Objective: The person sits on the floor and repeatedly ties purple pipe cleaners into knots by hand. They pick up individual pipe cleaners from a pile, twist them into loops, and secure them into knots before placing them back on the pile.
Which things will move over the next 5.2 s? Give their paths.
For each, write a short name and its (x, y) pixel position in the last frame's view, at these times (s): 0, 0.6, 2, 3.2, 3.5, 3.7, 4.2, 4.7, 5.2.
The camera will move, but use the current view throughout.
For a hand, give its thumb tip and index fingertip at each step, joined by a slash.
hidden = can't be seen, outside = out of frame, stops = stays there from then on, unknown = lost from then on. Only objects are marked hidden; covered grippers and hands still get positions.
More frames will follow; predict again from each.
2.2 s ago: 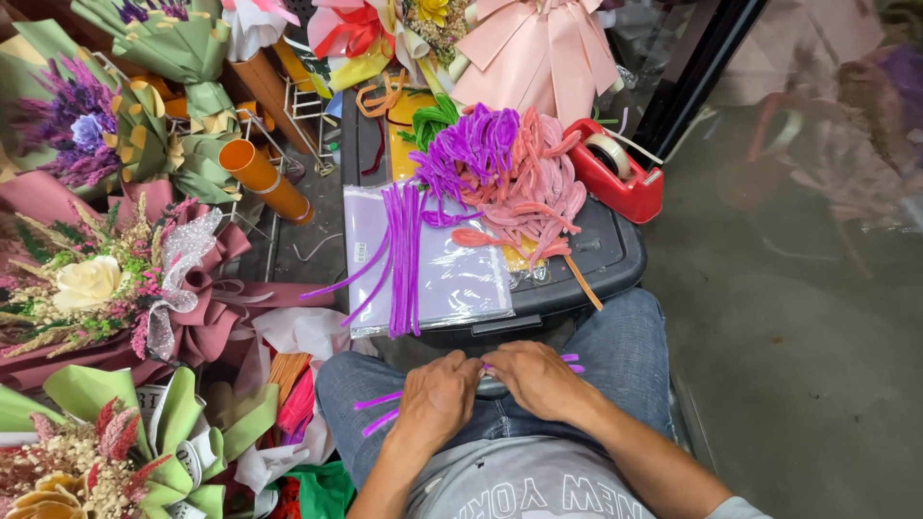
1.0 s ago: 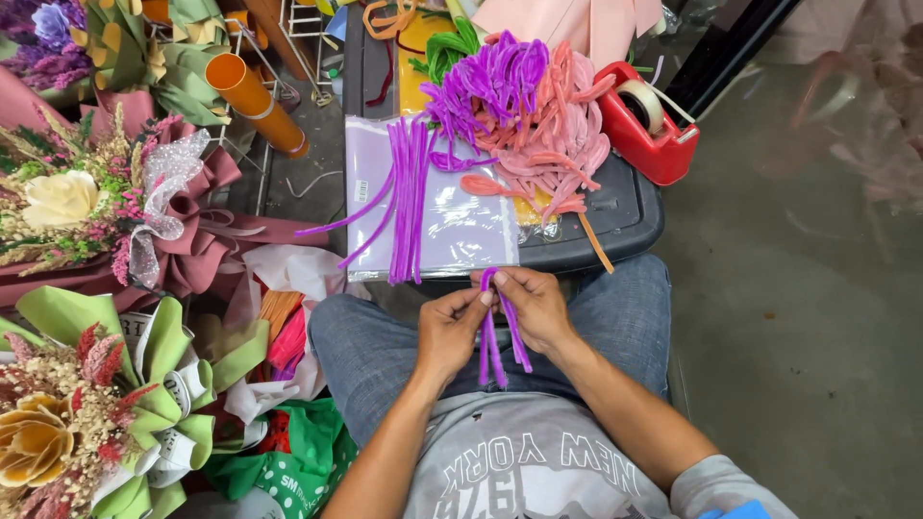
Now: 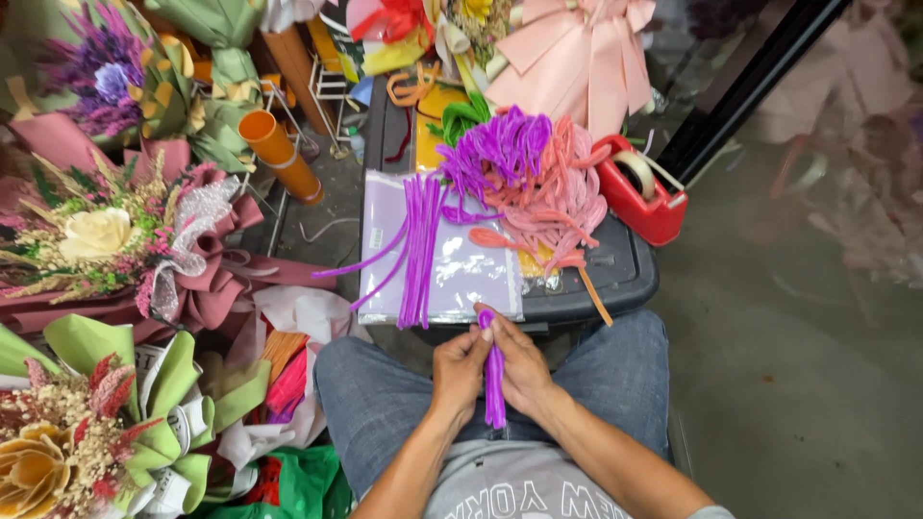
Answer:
small bunch of purple pipe cleaners: (493, 368) (485, 368) (500, 361) (494, 420) (507, 438) (508, 443) (504, 392) (493, 376) (483, 365)
left hand: (490, 330)/(499, 334) (477, 331)/(485, 330) (482, 352)/(488, 350) (498, 417)/(479, 426) (507, 441)/(481, 448) (509, 447)/(480, 458) (477, 390)/(491, 400) (479, 334)/(480, 331) (482, 340)/(476, 333)
right hand: (493, 323)/(481, 306) (482, 323)/(455, 346) (485, 376)/(480, 325) (497, 424)/(509, 432) (508, 444)/(516, 458) (510, 451)/(514, 462) (510, 399)/(496, 404) (491, 345)/(480, 342) (486, 336)/(485, 332)

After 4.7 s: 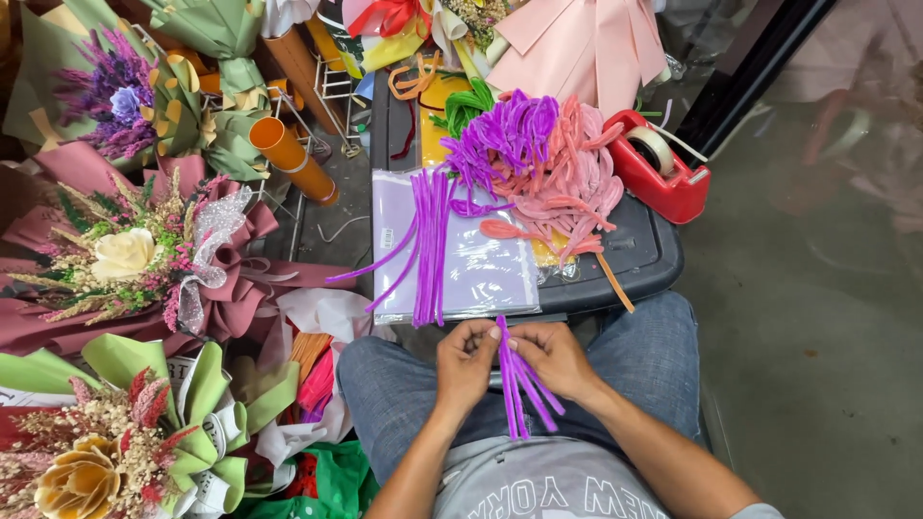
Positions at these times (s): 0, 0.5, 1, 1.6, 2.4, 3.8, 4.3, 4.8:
small bunch of purple pipe cleaners: (512, 372) (502, 361) (498, 343) (514, 359) (516, 334) (506, 331) (508, 345) (503, 336)
left hand: (496, 330)/(496, 327) (499, 336)/(493, 329) (506, 342)/(501, 332) (511, 371)/(508, 365) (500, 358)/(508, 353) (493, 340)/(504, 347) (507, 348)/(517, 358) (510, 342)/(518, 355)
right hand: (508, 341)/(497, 339) (503, 331)/(501, 328) (509, 322)/(506, 322) (567, 271)/(562, 276) (524, 308)/(526, 310) (511, 332)/(511, 327) (509, 326)/(508, 325) (502, 319)/(502, 317)

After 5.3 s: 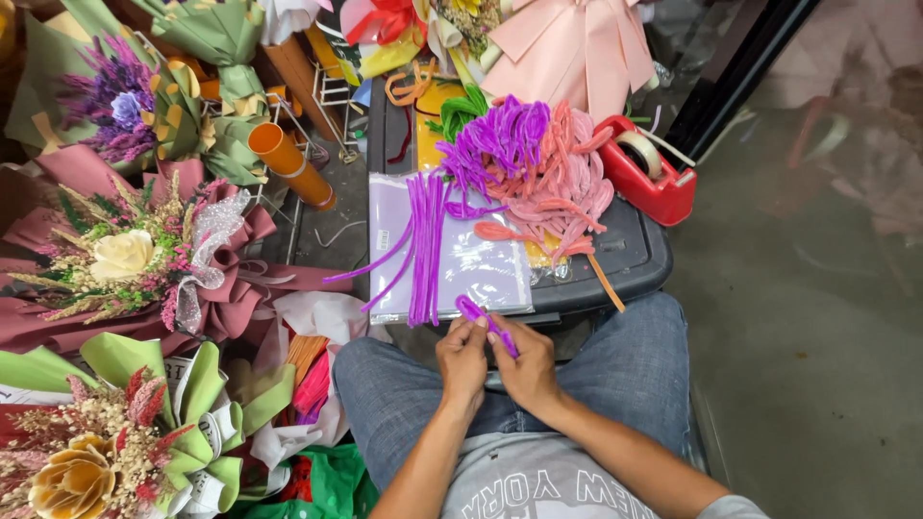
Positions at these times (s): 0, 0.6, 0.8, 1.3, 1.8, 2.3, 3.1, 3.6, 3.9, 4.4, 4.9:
small bunch of purple pipe cleaners: (483, 320) (478, 338) (495, 345) (516, 376) (514, 376) (524, 385) (529, 399) (525, 410) (517, 420) (518, 411) (491, 369)
left hand: (486, 319)/(495, 323) (481, 314)/(486, 326) (474, 330)/(477, 361) (512, 372)/(518, 385) (504, 365)/(500, 382) (514, 372)/(496, 399) (524, 418)/(499, 406) (500, 416)/(499, 414) (495, 424)/(492, 424) (494, 419)/(491, 417) (462, 343)/(486, 335)
right hand: (493, 333)/(487, 315) (515, 344)/(488, 328) (543, 355)/(506, 337) (551, 374)/(516, 360) (526, 377)/(497, 346) (516, 386)/(533, 396) (525, 399)/(538, 409) (529, 410)/(542, 412) (527, 415)/(541, 422) (526, 410)/(521, 417) (486, 367)/(489, 388)

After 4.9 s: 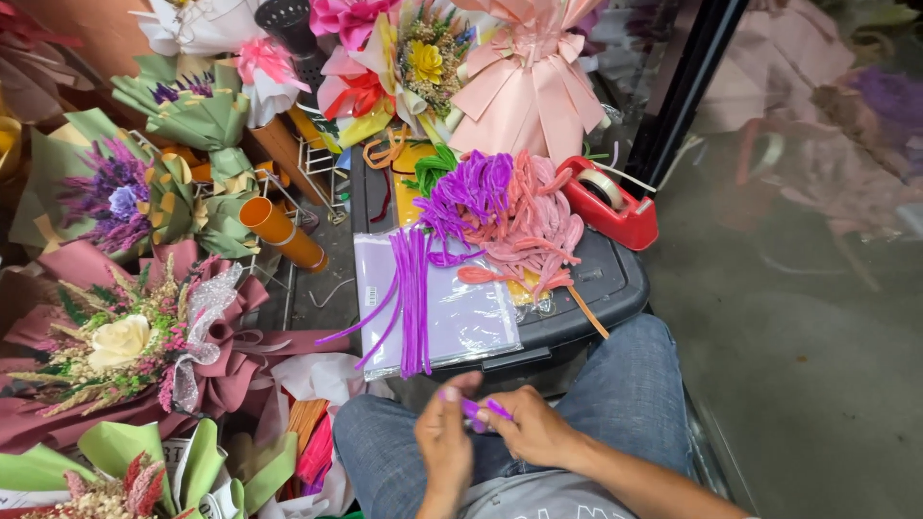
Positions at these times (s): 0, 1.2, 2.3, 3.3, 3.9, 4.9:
small bunch of purple pipe cleaners: (480, 412) (494, 382) (496, 388) (471, 366) (482, 401) (500, 441)
left hand: (450, 389)/(473, 379) (490, 395)/(493, 391) (497, 389)/(497, 389) (482, 366)/(485, 369) (470, 396)/(481, 424) (500, 444)/(471, 468)
right hand: (476, 411)/(482, 432) (503, 379)/(495, 360) (496, 374)/(497, 371) (487, 382)/(467, 349) (511, 401)/(510, 411) (503, 438)/(520, 442)

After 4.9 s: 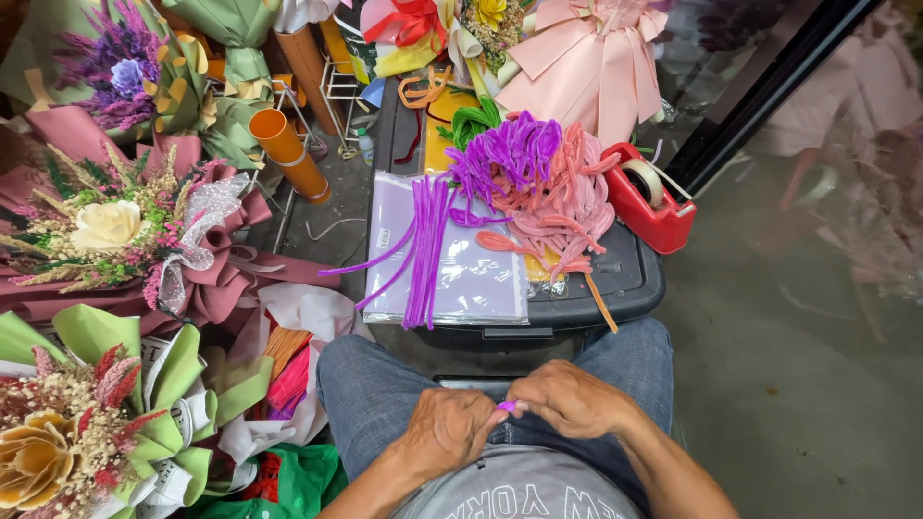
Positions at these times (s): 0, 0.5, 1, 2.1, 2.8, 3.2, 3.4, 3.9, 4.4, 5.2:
small bunch of purple pipe cleaners: (506, 408) (518, 423) (475, 357) hidden hidden (356, 272) (361, 251) (373, 195) (505, 340) (473, 348)
single purple pipe cleaner: (391, 251) (391, 251) (391, 251) (397, 274) (395, 280) (400, 250) (394, 236) (397, 206) (562, 303) (541, 342)
left hand: (505, 411)/(470, 428) (516, 438)/(483, 443) (473, 338)/(492, 340) (438, 254)/(427, 251) (425, 260)/(408, 265) (409, 247)/(402, 245) (398, 234)/(394, 225) (401, 196)/(399, 205) (538, 350)/(537, 348) (492, 341)/(493, 336)
right hand: (514, 406)/(526, 413) (532, 417)/(531, 429) (492, 369)/(493, 383) (518, 400)/(509, 387) (515, 402)/(506, 391) (518, 403)/(510, 391) (519, 402)/(511, 391) (517, 401)/(508, 388) (542, 293)/(522, 284) (514, 342)/(510, 342)

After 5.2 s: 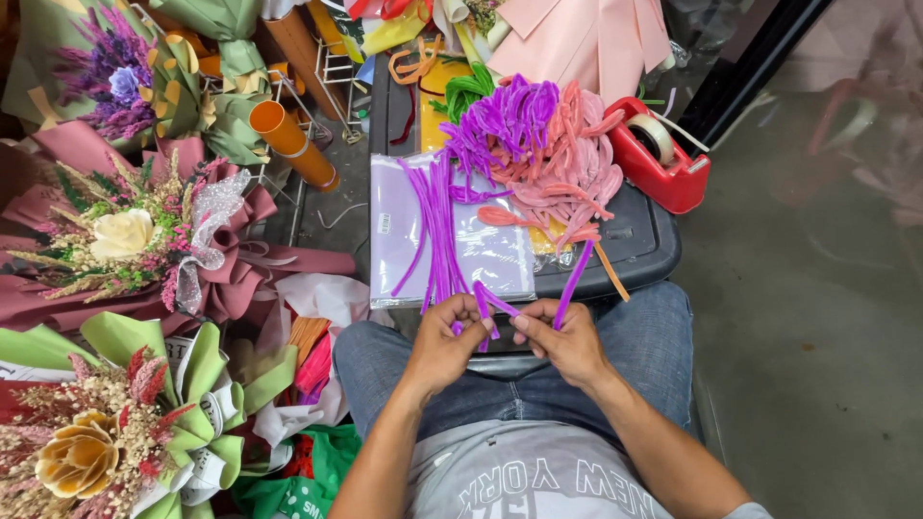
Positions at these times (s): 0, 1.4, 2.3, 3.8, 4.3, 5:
small bunch of purple pipe cleaners: (473, 329) (515, 323) (505, 338) (508, 338) (478, 364) (494, 351)
single purple pipe cleaner: (541, 319) (523, 335) (506, 313) (533, 317) (483, 341) (505, 328)
left hand: (492, 320)/(492, 315) (502, 309)/(504, 309) (496, 326)/(500, 336) (467, 306)/(475, 296) (462, 280)/(467, 259) (491, 325)/(492, 300)
right hand: (515, 319)/(512, 319) (514, 304)/(508, 311) (507, 307)/(499, 311) (521, 309)/(519, 309) (484, 344)/(482, 341) (502, 324)/(500, 324)

